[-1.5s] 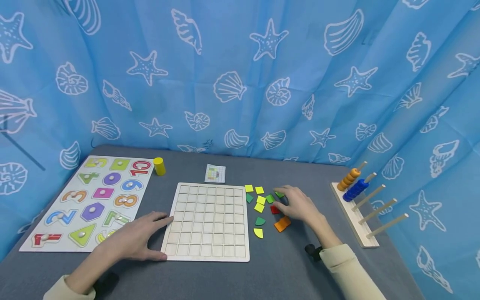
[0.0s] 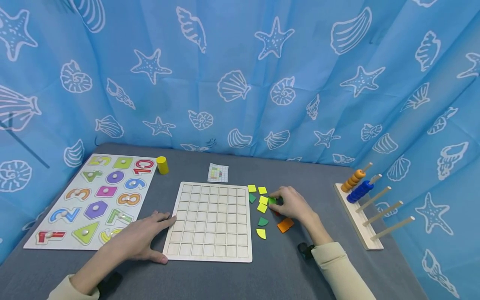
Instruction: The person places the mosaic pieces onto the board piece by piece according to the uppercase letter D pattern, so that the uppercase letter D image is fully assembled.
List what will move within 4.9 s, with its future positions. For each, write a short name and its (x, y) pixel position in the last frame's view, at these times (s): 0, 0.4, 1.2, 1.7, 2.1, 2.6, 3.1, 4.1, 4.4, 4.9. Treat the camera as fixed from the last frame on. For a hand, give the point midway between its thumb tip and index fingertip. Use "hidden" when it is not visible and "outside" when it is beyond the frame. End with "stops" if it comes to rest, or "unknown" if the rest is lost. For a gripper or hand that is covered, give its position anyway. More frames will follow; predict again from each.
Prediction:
light green square tile: (273, 200) (273, 201) (260, 197) (242, 194) (221, 195) (200, 198) (195, 195) stops
right hand: (273, 202) (273, 204) (261, 200) (243, 197) (221, 198) (201, 199) (195, 197) (196, 197) (201, 193) (228, 185)

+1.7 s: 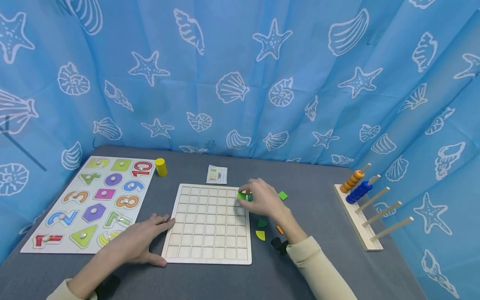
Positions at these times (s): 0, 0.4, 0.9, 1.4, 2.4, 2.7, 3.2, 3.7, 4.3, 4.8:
light green square tile: (241, 196) (220, 197) (199, 199) (193, 197) stops
right hand: (242, 198) (220, 199) (200, 201) (193, 199) (194, 199) (200, 195) (227, 186) (260, 185) (284, 188) (285, 195)

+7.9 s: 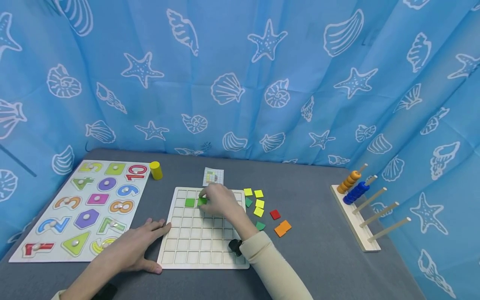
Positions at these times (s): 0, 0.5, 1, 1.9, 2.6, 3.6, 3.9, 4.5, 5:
right hand: (204, 202) (201, 204) (201, 205) (217, 195) (246, 189) (251, 194) (251, 193) (251, 193) (246, 190)

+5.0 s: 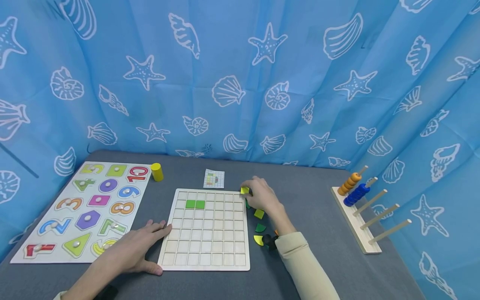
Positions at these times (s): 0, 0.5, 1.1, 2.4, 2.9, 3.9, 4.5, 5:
yellow square tile: (245, 190) (229, 192) (210, 198) (209, 204) stops
right hand: (247, 191) (232, 194) (213, 199) (211, 206) (213, 202) (250, 201) (251, 205) (253, 206)

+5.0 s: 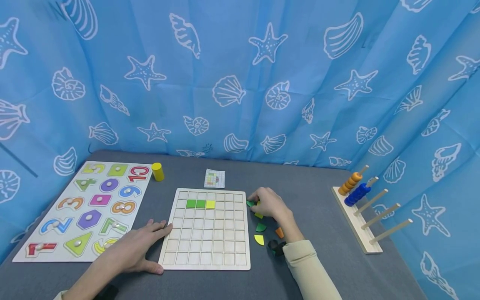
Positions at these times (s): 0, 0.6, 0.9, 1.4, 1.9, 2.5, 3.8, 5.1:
dark green quarter-circle tile: (251, 203) (250, 199) (247, 198) (240, 197) (224, 209) (219, 213) stops
right hand: (254, 205) (252, 200) (250, 199) (242, 200) (227, 211) (221, 215) (221, 216) (247, 215)

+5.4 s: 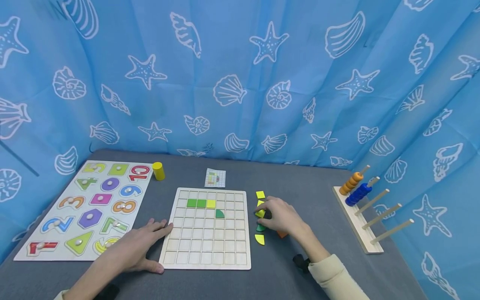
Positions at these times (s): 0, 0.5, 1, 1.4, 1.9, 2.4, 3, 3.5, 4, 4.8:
red square tile: (277, 216) (277, 216) (276, 215) (276, 214) (275, 214) (265, 212) (245, 215) (226, 218) (219, 222) (219, 223)
right hand: (261, 218) (274, 218) (277, 218) (276, 217) (274, 216) (265, 214) (244, 218) (226, 223) (220, 227) (220, 227)

